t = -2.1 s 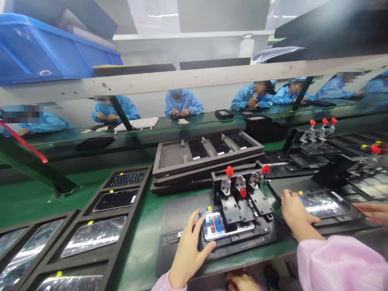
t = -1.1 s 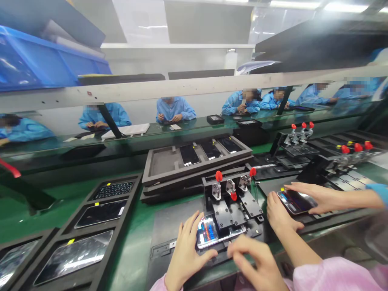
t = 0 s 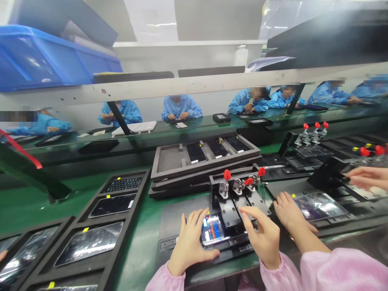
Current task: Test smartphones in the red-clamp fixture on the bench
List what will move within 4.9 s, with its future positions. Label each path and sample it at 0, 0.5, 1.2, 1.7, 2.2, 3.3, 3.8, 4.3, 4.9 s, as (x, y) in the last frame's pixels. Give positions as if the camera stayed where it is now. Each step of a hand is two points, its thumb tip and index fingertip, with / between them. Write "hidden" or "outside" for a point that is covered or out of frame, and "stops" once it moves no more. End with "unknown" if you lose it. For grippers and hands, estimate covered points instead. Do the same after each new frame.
smartphone with yellow tab: (218, 228) (184, 236) (179, 242) (202, 233) (208, 230) (208, 232) (207, 232) (209, 232) (203, 226)
left hand: (215, 253)/(210, 210) (174, 272)/(163, 221) (168, 274)/(156, 224) (195, 278)/(182, 222) (201, 264)/(188, 219) (194, 218)/(198, 222) (196, 229)/(197, 234) (192, 220)/(194, 223) (215, 256)/(214, 233)
right hand: (245, 218)/(241, 212) (200, 251)/(197, 245) (195, 251)/(195, 244) (237, 234)/(235, 239) (238, 208)/(237, 204) (248, 247)/(243, 242) (247, 245)/(243, 238) (237, 248)/(232, 244) (211, 246)/(212, 246)

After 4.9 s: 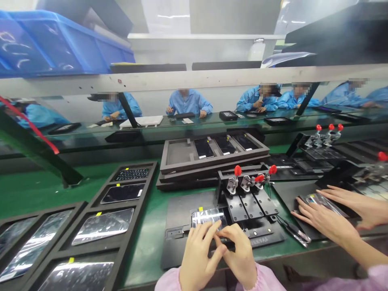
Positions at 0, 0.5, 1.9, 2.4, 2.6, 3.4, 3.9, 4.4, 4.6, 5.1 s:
red-handled toggle clamp: (235, 177) (236, 177) (233, 191) stops
left hand: (223, 247)/(222, 226) (215, 230)/(220, 224) (209, 244)/(197, 221) (206, 245)/(192, 216) (207, 245)/(192, 216) (207, 254)/(194, 222) (206, 243)/(197, 215) (203, 242)/(189, 212) (199, 237)/(187, 211) (197, 236)/(187, 211)
right hand: (219, 238)/(220, 237) (236, 172)/(234, 159) (225, 232)/(233, 211) (231, 227)/(233, 214) (232, 227)/(234, 216) (233, 226)/(233, 216) (233, 226)/(234, 217) (234, 226)/(234, 217) (235, 225)/(234, 217) (237, 223)/(236, 216)

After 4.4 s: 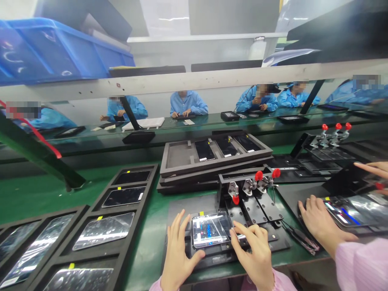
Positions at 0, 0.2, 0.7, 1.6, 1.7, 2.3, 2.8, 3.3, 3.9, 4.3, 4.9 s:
left hand: (204, 249)/(189, 217) (199, 244)/(187, 216) (197, 242)/(187, 216) (205, 254)/(191, 218) unknown
right hand: (236, 233)/(236, 224) (236, 232)/(235, 224) (239, 230)/(237, 223) (235, 232)/(235, 223) (235, 233)/(235, 223) (234, 234)/(234, 224) (234, 234)/(234, 225) (235, 233)/(234, 225) (235, 234)/(235, 226) (230, 242)/(235, 222) (235, 196)/(235, 179)

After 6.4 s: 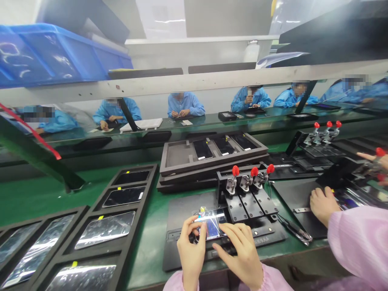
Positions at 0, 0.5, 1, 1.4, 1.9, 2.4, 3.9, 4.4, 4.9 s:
smartphone with yellow tab: (212, 224) (209, 225) (222, 221) (224, 220) (226, 219) (224, 218) (226, 220) stops
red-handled toggle clamp: (251, 176) (251, 176) (251, 176) (251, 176) (251, 176) (249, 185) stops
left hand: (205, 225)/(198, 220) (204, 258)/(191, 210) (214, 246)/(201, 204) (219, 246)/(202, 204) (217, 239)/(225, 233) (219, 236)/(221, 233) (214, 225)/(212, 208) (213, 229)/(211, 216) (213, 230)/(209, 217)
right hand: (219, 242)/(219, 230) (223, 227)/(221, 222) (226, 232)/(224, 227) (231, 232)/(229, 226) (239, 241)/(239, 224) (256, 197)/(253, 187) (270, 247)/(264, 243) (257, 247)/(255, 245) (260, 245)/(258, 244)

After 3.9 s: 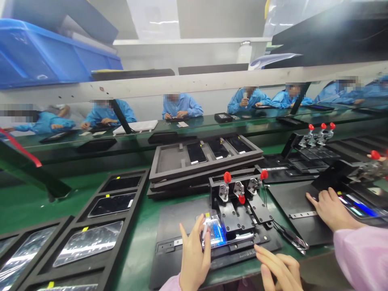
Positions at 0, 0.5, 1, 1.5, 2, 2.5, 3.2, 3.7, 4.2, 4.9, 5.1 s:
smartphone with yellow tab: (218, 231) (217, 232) (217, 232) (217, 232) (216, 231) (217, 232) (217, 232) hidden hidden (234, 232) (234, 232)
red-handled toggle clamp: (241, 195) (241, 195) (241, 195) (241, 195) (241, 195) (241, 195) (240, 195) (245, 181) stops
left hand: (205, 236)/(204, 218) (205, 241)/(203, 227) (204, 242)/(200, 228) (206, 243)/(199, 228) (204, 242)/(196, 228) (204, 241)/(196, 227) (208, 240)/(200, 227) unknown
right hand: (265, 262)/(258, 258) (250, 261)/(248, 259) (254, 258)/(252, 258) (260, 257)/(259, 255) (277, 246)/(277, 241) (274, 241)/(274, 238) (285, 216)/(270, 211) (255, 197)/(256, 176) (289, 216)/(285, 208) (268, 185)/(273, 169) (264, 180)/(260, 177)

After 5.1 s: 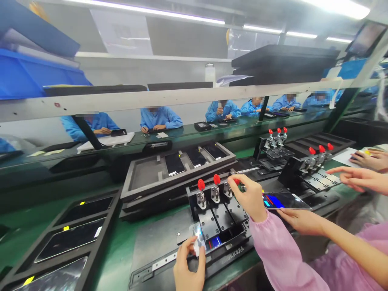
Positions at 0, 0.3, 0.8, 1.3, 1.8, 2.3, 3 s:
red-handled toggle clamp: (231, 185) (233, 196) (230, 194) stops
left hand: (201, 247)/(196, 240) (200, 245)/(197, 238) (199, 244)/(197, 226) (199, 243)/(195, 224) (193, 245)/(193, 230) (186, 245)/(185, 232) (185, 248)/(182, 233)
right hand: (232, 183)/(230, 181) (241, 212)/(235, 200) (243, 215)/(235, 203) (256, 230)/(246, 217) (248, 236)/(241, 228) (247, 241)/(242, 234) (244, 243)/(247, 233)

